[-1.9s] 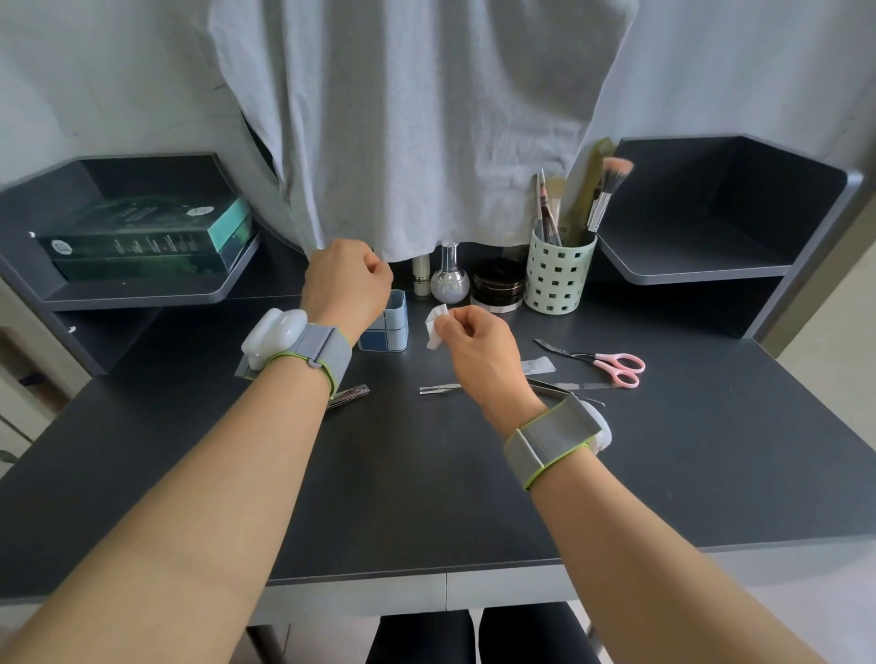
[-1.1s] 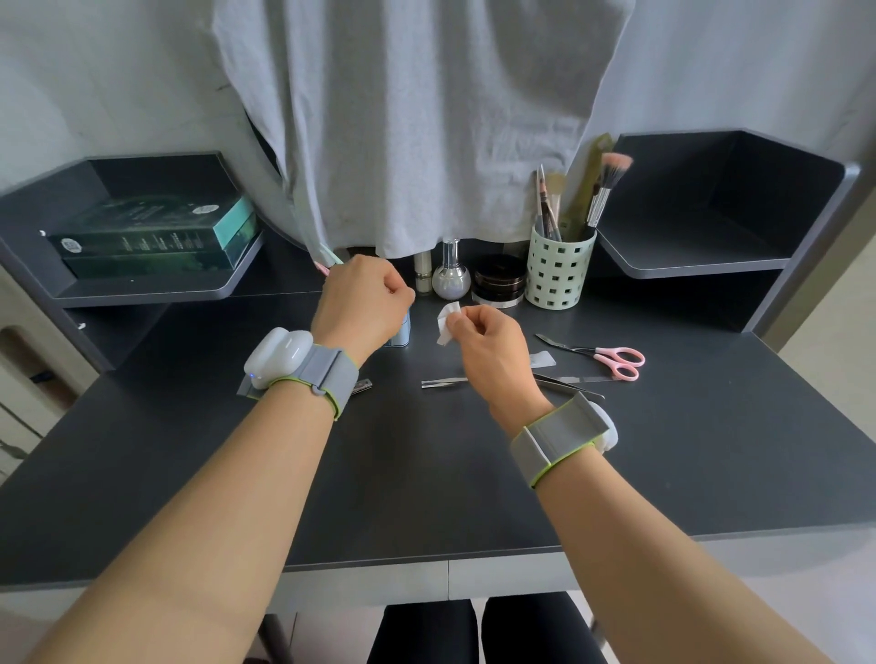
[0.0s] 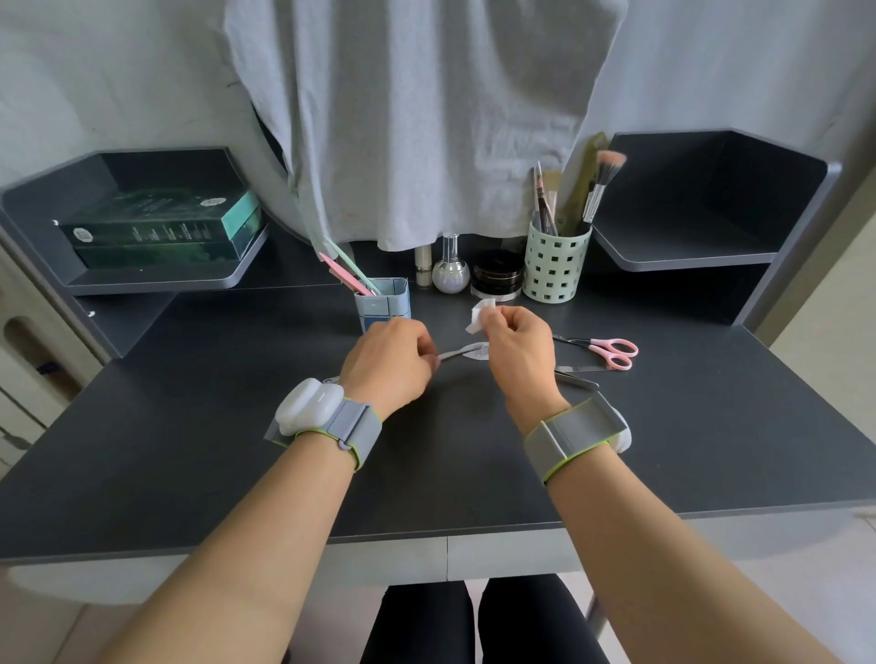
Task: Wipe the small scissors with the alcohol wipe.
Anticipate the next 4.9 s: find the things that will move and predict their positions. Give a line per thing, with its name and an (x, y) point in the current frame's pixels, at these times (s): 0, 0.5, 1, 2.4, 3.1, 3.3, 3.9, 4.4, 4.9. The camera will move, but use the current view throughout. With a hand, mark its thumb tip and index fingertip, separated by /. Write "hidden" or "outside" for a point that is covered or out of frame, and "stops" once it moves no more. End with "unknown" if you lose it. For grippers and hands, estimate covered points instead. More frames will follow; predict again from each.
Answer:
white alcohol wipe: (479, 315) (459, 318) (459, 308) (447, 316) (432, 340) (437, 330) (443, 323) (474, 295) (491, 296)
small silver tweezers: (454, 353) (451, 316) (456, 318) (459, 302) (433, 337) (440, 322) (428, 295) (447, 303) (443, 280)
left hand: (435, 353)/(435, 355) (432, 330)/(433, 332) (443, 331)/(441, 332) (446, 324)/(442, 329) (448, 287)/(439, 307) (439, 279)/(429, 302) (407, 255)/(405, 283) (423, 290)/(428, 318) (404, 273)/(414, 294)
right hand: (491, 309)/(479, 321) (466, 311)/(458, 324) (458, 302)/(456, 320) (452, 305)/(447, 321) (433, 318)/(431, 339) (441, 313)/(439, 331) (442, 307)/(440, 331) (477, 280)/(471, 303) (497, 289)/(491, 308)

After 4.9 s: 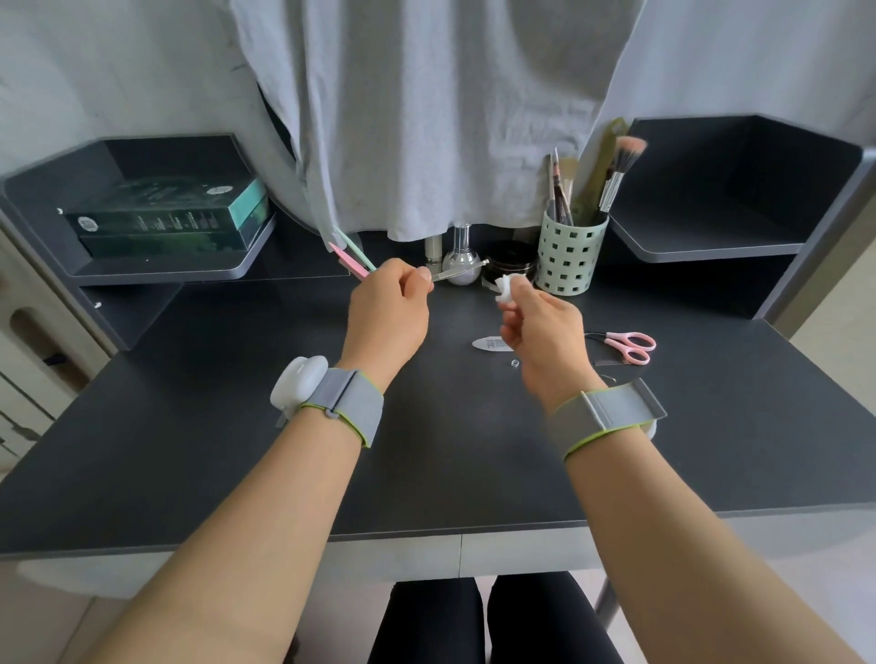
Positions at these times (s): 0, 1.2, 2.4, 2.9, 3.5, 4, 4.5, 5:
white alcohol wipe: (505, 288) (477, 294) (485, 291) (494, 279) (507, 280) (517, 274) (531, 277) (518, 277)
small silver tweezers: (456, 271) (459, 303) (475, 283) (482, 282) (490, 297) (493, 296) (499, 297) (468, 284)
left hand: (416, 264)/(425, 285) (439, 313)/(438, 322) (445, 304)/(441, 320) (456, 305)/(453, 325) (467, 314)/(464, 334) (471, 312)/(467, 329) (468, 315)/(463, 333) (442, 295)/(440, 312)
right hand: (511, 281)/(505, 300) (483, 286)/(481, 302) (486, 291)/(469, 290) (487, 276)/(470, 272) (489, 278)/(485, 276) (500, 288)/(493, 274) (514, 287)/(513, 272) (508, 282)/(500, 271)

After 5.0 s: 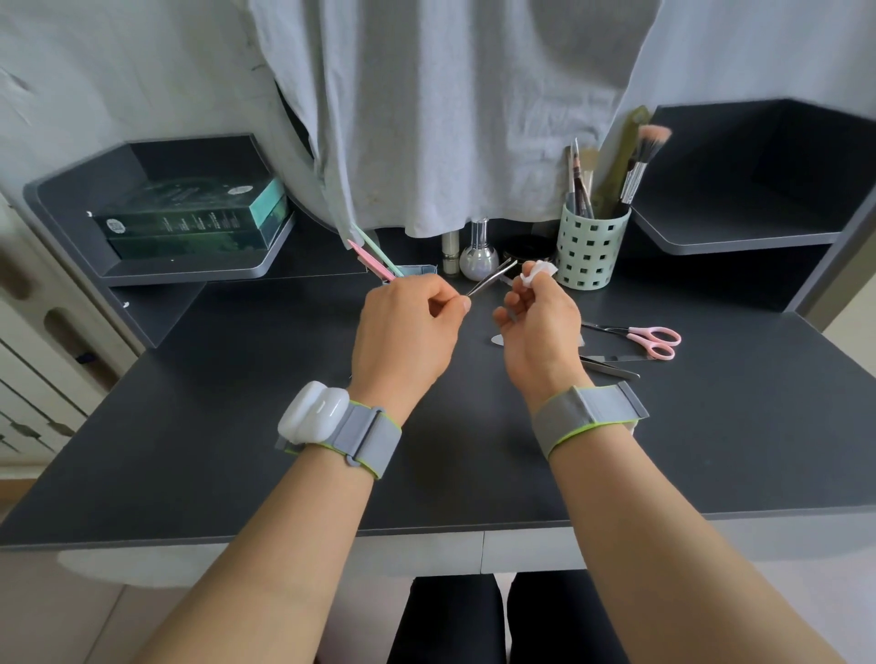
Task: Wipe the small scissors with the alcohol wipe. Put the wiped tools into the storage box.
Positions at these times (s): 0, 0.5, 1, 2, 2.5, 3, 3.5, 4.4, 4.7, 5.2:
white alcohol wipe: (538, 272) (520, 263) (493, 242) (488, 232) (504, 241) (572, 229) (594, 245) (585, 261) (534, 277) (491, 282)
small silver tweezers: (489, 281) (458, 253) (414, 227) (427, 259) (433, 273) stops
long pointed metal tweezers: (608, 370) (608, 370) (608, 370) (608, 370) (608, 370) (608, 370) (617, 351) (568, 280) (543, 281) (510, 270)
left hand: (462, 292)/(461, 309) (423, 265)/(434, 280) (377, 231)/(394, 241) (395, 253)/(414, 257) (416, 258)/(432, 266) (523, 319)/(521, 332) (569, 354)/(569, 351) (514, 315)/(512, 317) (502, 317)/(505, 320) (485, 310)/(489, 317)
right hand: (528, 278)/(520, 267) (512, 268)/(502, 260) (486, 251)/(474, 242) (483, 247)/(470, 242) (500, 253)/(484, 244) (567, 240)/(555, 232) (602, 244)/(580, 253) (590, 252)/(582, 262) (542, 270)/(528, 289) (504, 297)/(486, 285)

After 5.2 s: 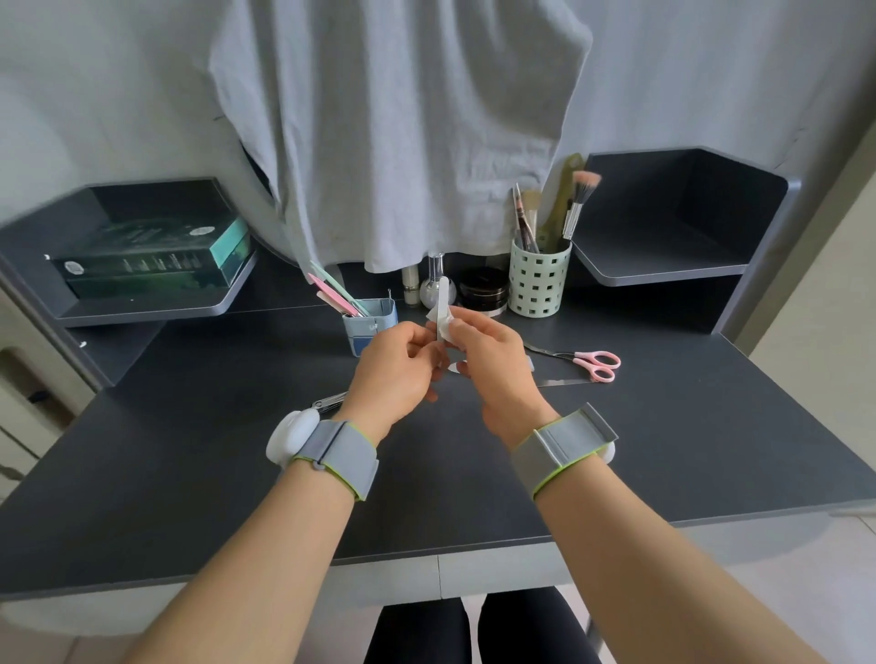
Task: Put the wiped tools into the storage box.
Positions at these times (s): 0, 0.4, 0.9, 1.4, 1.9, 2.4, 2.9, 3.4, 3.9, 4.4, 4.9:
white alcohol wipe: (441, 315) (437, 327) (448, 304) (437, 312) (426, 320) (420, 342) (433, 344) (474, 308) (454, 327) (460, 328) (479, 325)
long pointed metal tweezers: (443, 309) (431, 319) (430, 343) (424, 347) (420, 356) (412, 326) (429, 334) (428, 335) (440, 323) (443, 332) (453, 346)
left hand: (438, 340)/(442, 346) (437, 349)/(440, 353) (440, 355)/(443, 360) (438, 356)/(439, 359) (430, 334)/(433, 339) (410, 300)/(422, 303) (419, 326)/(424, 326) (406, 328)/(412, 333) (412, 326)/(419, 326) (420, 345)/(426, 351) (430, 355)/(436, 359)
right hand: (454, 328)/(436, 317) (438, 323)/(429, 335) (453, 300)/(439, 312) (443, 304)/(429, 317) (430, 312)/(424, 325) (425, 329)/(421, 337) (432, 324)/(428, 333) (486, 301)/(466, 304) (453, 331)/(448, 332) (466, 313)/(461, 328) (489, 308)/(476, 335)

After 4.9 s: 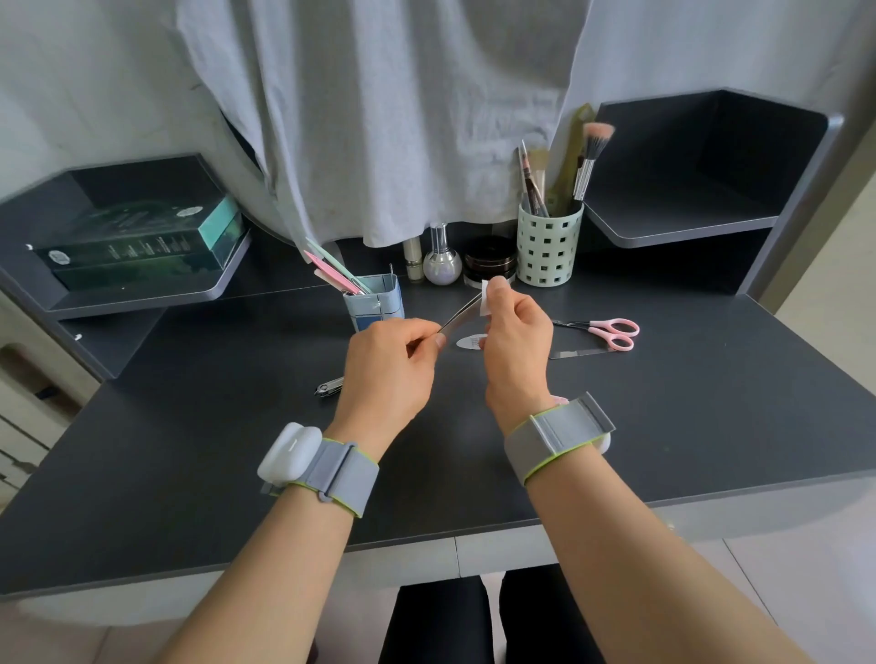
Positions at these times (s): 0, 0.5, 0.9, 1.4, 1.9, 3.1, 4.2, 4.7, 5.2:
white alcohol wipe: (487, 296) (509, 291) (474, 294) (473, 288) (486, 284) (480, 303) (471, 397) stops
long pointed metal tweezers: (463, 314) (462, 312) (463, 308) (458, 305) (462, 308) (454, 302) (453, 328) (489, 303) (507, 282)
left hand: (437, 330)/(443, 335) (430, 330)/(436, 328) (437, 329)/(446, 333) (434, 324)/(442, 332) (438, 326)/(447, 331) (432, 322)/(441, 329) (434, 348)/(444, 347) (482, 325)/(494, 336) (473, 324)/(488, 330)
right hand: (497, 277)/(485, 307) (518, 282)/(506, 304) (468, 313)/(454, 304) (473, 301)/(454, 289) (486, 293)/(469, 293) (481, 309)/(472, 313) (474, 342)/(466, 349) (489, 294)/(483, 305) (505, 282)/(494, 292)

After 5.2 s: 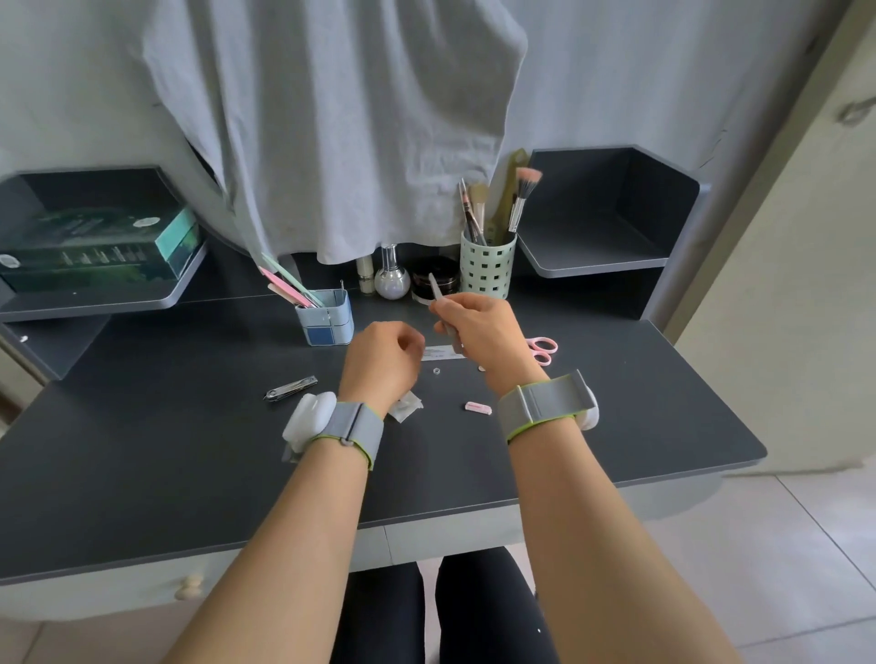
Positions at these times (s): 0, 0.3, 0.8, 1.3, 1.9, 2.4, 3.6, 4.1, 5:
long pointed metal tweezers: (442, 304) (441, 293) (441, 304) (410, 304) (400, 308) (394, 311) (403, 302) (415, 303) (460, 280)
left hand: (413, 339)/(426, 344) (426, 358)/(437, 365) (425, 338)/(436, 346) (382, 293)/(392, 288) (369, 294)/(386, 289) (370, 300)/(382, 289) (390, 294)/(393, 297) (383, 295)/(388, 295) (410, 300)/(431, 297)
right hand: (440, 304)/(431, 312) (445, 300)/(434, 305) (445, 313)/(435, 320) (417, 311)/(410, 322) (411, 313)/(404, 324) (408, 316)/(400, 326) (414, 303)/(406, 315) (436, 299)/(431, 312) (486, 279)/(476, 298)

